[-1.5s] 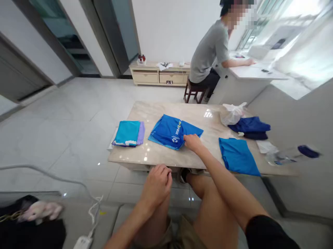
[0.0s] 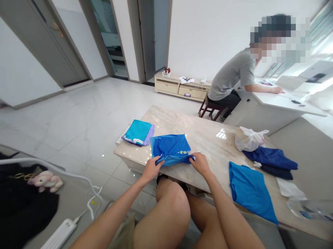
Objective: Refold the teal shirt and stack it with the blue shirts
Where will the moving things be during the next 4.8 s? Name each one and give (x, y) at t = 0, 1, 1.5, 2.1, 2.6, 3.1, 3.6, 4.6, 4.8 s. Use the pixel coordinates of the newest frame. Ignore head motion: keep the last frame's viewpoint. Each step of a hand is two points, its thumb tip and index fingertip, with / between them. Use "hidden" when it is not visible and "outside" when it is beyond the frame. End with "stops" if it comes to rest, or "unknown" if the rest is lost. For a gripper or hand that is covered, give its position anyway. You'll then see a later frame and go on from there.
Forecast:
blue shirt with white lettering: (171, 149) (171, 148) (170, 148) (175, 152) (182, 159) (184, 158) (202, 179) outside (315, 228)
left hand: (165, 161)/(165, 161) (156, 149)/(157, 144) (159, 163)/(161, 162) (174, 166)/(174, 164) (168, 167)/(169, 167) (175, 161)/(177, 158) (154, 201)/(161, 189) (171, 196)/(176, 195) (170, 195)/(176, 195)
right hand: (192, 159)/(190, 157) (188, 139)/(189, 136) (186, 164)/(188, 162) (180, 168)/(176, 161) (189, 172)/(192, 174) (196, 162)/(199, 166) unknown

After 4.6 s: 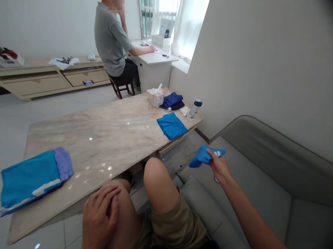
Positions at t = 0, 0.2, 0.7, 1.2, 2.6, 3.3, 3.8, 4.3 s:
blue shirt with white lettering: (205, 156) (190, 124) (173, 128) stops
left hand: (115, 197)/(120, 190) (114, 197)/(120, 189) (106, 202)/(115, 193) (104, 209)/(114, 198) (95, 217)/(104, 205) (110, 205)/(118, 195) (109, 203)/(118, 193) (100, 210)/(109, 199)
right hand: (207, 148)/(209, 151) (196, 121)/(195, 123) (164, 150)/(166, 148) (142, 174)/(139, 173) (130, 182)/(128, 181) (134, 180)/(131, 181) (137, 176)/(135, 178) (135, 177)/(134, 178)

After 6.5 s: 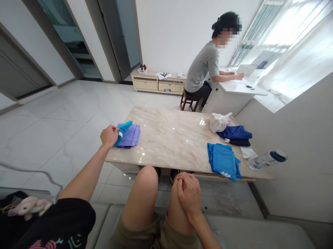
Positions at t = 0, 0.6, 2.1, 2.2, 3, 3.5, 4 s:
teal T-shirt: (122, 131) (161, 194) (165, 172) (166, 169) (162, 148) (163, 140) (173, 146)
left hand: (118, 129)/(117, 130) (137, 197)/(135, 184) (159, 168)/(158, 162) (156, 165)/(157, 165) (136, 127)/(139, 127) (176, 153)/(172, 145) (152, 114)/(155, 119)
right hand: (181, 179)/(177, 181) (161, 190)/(175, 175) (177, 153)/(173, 154) (181, 150)/(176, 153) (182, 136)/(186, 141) (182, 120)/(182, 132) (184, 140)/(186, 125)

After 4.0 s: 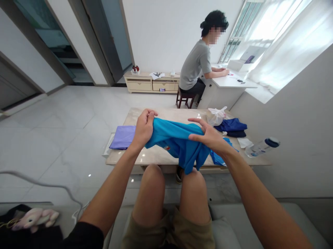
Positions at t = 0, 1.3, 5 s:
teal T-shirt: (178, 140) (181, 142) (178, 121)
left hand: (155, 113)/(157, 117) (142, 137)/(138, 138) (149, 130)/(155, 127)
right hand: (187, 135)/(188, 121) (222, 129)/(218, 128) (203, 127)/(203, 130)

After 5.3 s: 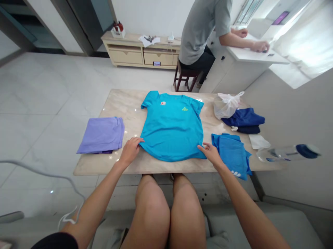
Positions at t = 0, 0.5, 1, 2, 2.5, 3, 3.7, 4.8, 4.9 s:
teal T-shirt: (172, 129) (168, 148) (167, 145) stops
left hand: (137, 147)/(145, 142) (138, 162)/(144, 156) (149, 147)/(148, 137) (137, 236)/(130, 214) (141, 239)/(129, 225) (134, 237)/(126, 222) (158, 207)/(164, 209) (155, 207)/(157, 211) (154, 207)/(156, 210)
right hand: (197, 147)/(201, 145) (206, 164)/(205, 158) (182, 150)/(185, 141) (196, 243)/(201, 212) outside/(203, 222) (192, 231)/(210, 207) (180, 200)/(178, 192) (194, 209)/(189, 206) (195, 208)/(189, 206)

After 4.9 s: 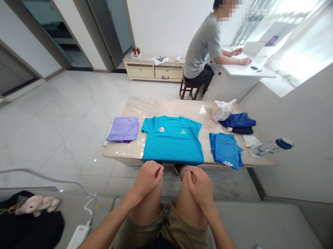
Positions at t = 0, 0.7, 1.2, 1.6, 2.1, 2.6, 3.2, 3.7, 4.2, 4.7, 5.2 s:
teal T-shirt: (173, 139) (173, 139) (173, 139) (173, 139) (173, 139) (173, 139) (173, 139) (174, 142) (169, 140) (168, 141) (166, 141)
left hand: (162, 168)/(163, 172) (161, 168)/(162, 172) (160, 168)/(162, 173) (160, 168)/(162, 173) (160, 168)/(162, 174) (154, 151)/(155, 147) (155, 136)/(154, 130) (149, 137)/(148, 132) stops
right hand: (189, 171)/(185, 172) (189, 171)/(186, 173) (189, 171)/(186, 173) (189, 171)/(186, 173) (188, 171)/(186, 173) (187, 151)/(187, 146) (195, 148)/(194, 146) (193, 139)/(194, 136) (188, 144)/(187, 139) (185, 138)/(186, 138) (180, 138)/(180, 132)

